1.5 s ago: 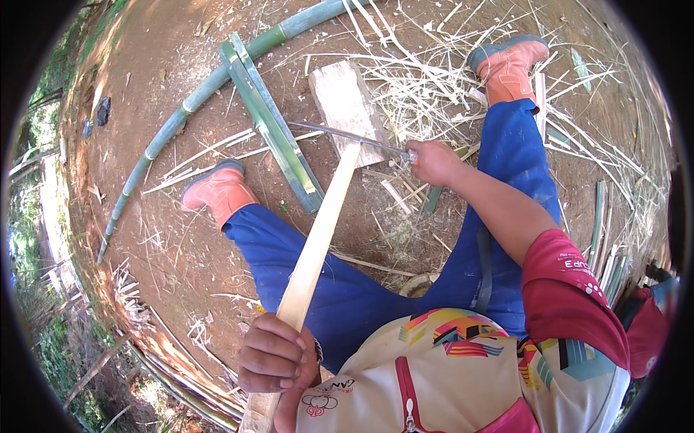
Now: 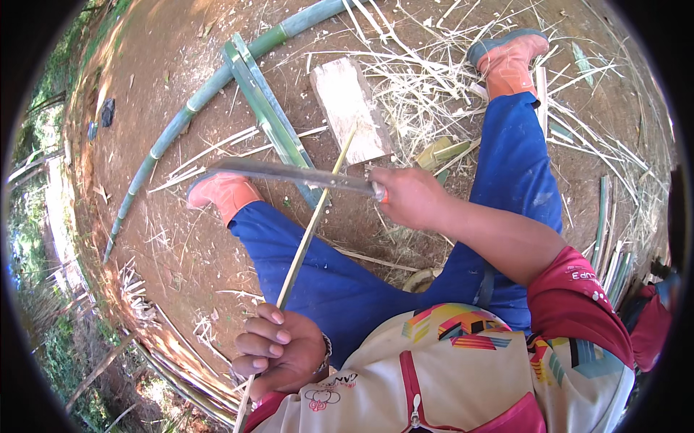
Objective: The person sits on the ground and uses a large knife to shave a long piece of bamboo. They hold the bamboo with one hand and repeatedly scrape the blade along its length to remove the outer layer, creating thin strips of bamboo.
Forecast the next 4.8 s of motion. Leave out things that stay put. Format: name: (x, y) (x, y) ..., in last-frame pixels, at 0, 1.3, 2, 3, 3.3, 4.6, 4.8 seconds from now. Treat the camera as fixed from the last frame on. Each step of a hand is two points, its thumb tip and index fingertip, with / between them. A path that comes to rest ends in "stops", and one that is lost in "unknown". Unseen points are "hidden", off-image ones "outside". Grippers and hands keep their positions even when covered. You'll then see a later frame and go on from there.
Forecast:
large knife with orange handle: (323, 179) (355, 133) (363, 129) (391, 128) (355, 156) (363, 135) (376, 129)
flat tapered bamboo slat: (296, 265) (293, 262) (297, 256) (264, 292) (260, 304) (272, 290) (263, 299)
left hand: (252, 399)/(262, 364) (247, 392)/(258, 360) (248, 395)/(258, 361) (228, 369)/(239, 341) (212, 359)/(232, 338) (215, 350)/(252, 347) (209, 344)/(243, 338)
right hand: (385, 201)/(378, 186) (407, 159)/(399, 142) (414, 154)/(405, 137) (413, 165)/(415, 155) (395, 186)/(391, 173) (405, 163)/(400, 150) (405, 163)/(404, 152)

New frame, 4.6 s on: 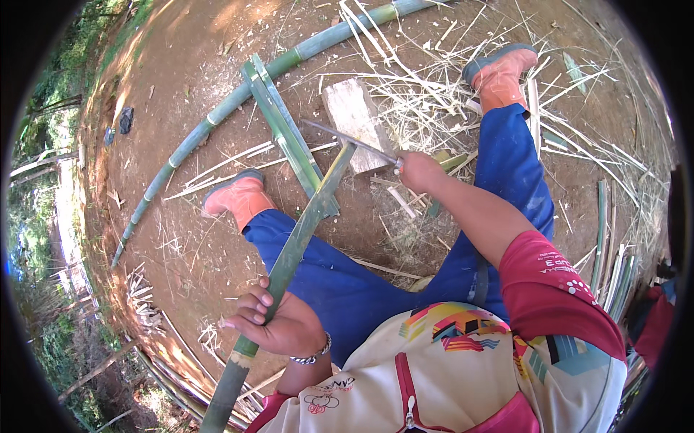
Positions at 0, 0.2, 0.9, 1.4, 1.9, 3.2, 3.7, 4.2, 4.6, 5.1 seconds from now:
large knife with orange handle: (369, 148) (380, 143) (403, 158) (352, 260) (366, 264) (462, 221) (451, 222) (452, 223) (455, 228) (446, 228)
flat tapered bamboo slat: (282, 271) (273, 279) (179, 332) (153, 344) (156, 211) (336, 275) (349, 285) (295, 345) (284, 354) (268, 417)
left hand: (223, 324)/(258, 323) (218, 319)/(251, 316) (96, 364)/(102, 341) unknown
right hand: (406, 173)/(402, 162) (406, 173)/(406, 164) (411, 236)/(420, 221) (390, 325)/(395, 304) (382, 333)/(395, 309) (443, 267)/(452, 255) (439, 272)/(441, 242) (441, 271)/(442, 243) (442, 278)/(447, 249) (444, 285)/(448, 253)

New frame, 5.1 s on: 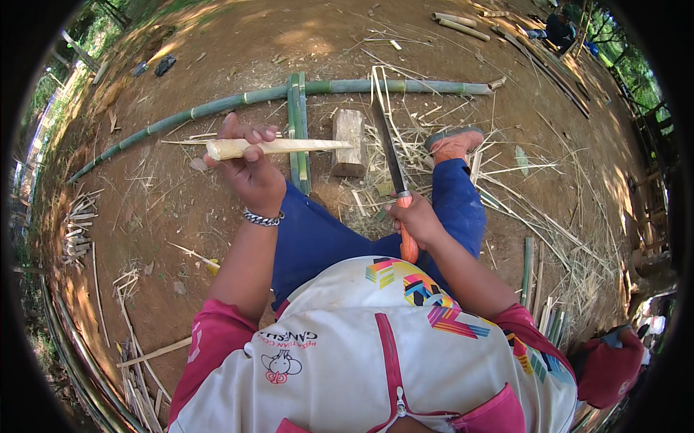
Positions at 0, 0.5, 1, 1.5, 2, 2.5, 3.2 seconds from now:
large knife with orange handle: (394, 168) (344, 149) (306, 167) (296, 172) (296, 175) (299, 174) (310, 165)
flat tapered bamboo slat: (276, 146) (313, 143) (328, 150) (327, 149) (326, 152) stops
left hand: (250, 156)/(232, 117) (255, 199)/(289, 148) (309, 152)/(309, 169) (316, 149)/(306, 168) (309, 160)/(299, 178) (307, 157)/(301, 178) (296, 161)/(303, 174)
right hand: (386, 207)/(391, 198) (367, 187)/(368, 176) (358, 189)/(356, 180) (358, 195)/(356, 187) (356, 195)/(356, 188) (356, 195)/(356, 187) (360, 192)/(360, 184)

